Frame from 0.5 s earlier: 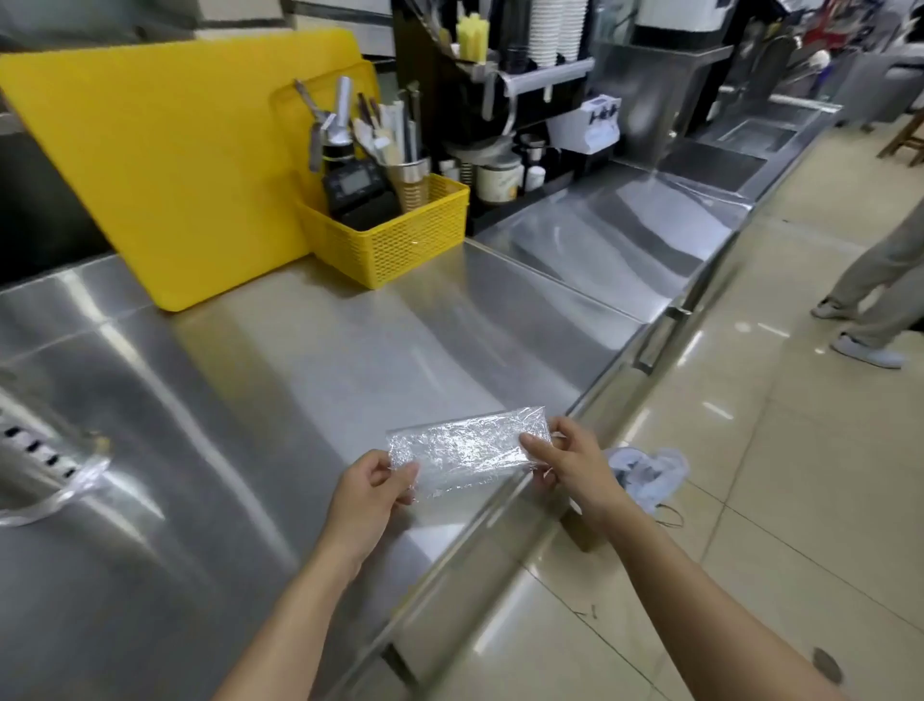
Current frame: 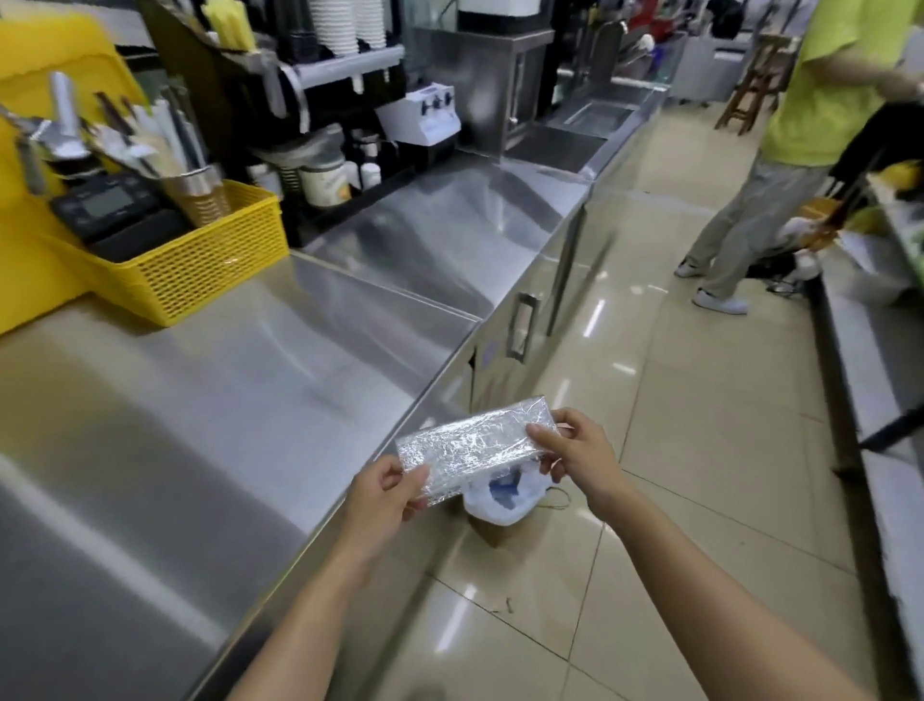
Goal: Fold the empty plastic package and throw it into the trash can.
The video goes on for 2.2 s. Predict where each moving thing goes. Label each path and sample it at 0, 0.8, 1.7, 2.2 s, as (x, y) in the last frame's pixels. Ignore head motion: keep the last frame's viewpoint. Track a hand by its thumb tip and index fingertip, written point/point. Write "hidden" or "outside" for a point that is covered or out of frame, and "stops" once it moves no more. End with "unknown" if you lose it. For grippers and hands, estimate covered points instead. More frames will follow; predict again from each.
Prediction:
clear plastic package: (475, 447) (546, 369) (522, 472) (512, 482)
left hand: (429, 468)/(421, 483) (516, 385)/(511, 395) (508, 488)/(512, 487) (502, 494)/(495, 491)
right hand: (527, 429)/(533, 428) (574, 350)/(582, 351) (537, 458)/(538, 458) (529, 469)/(525, 459)

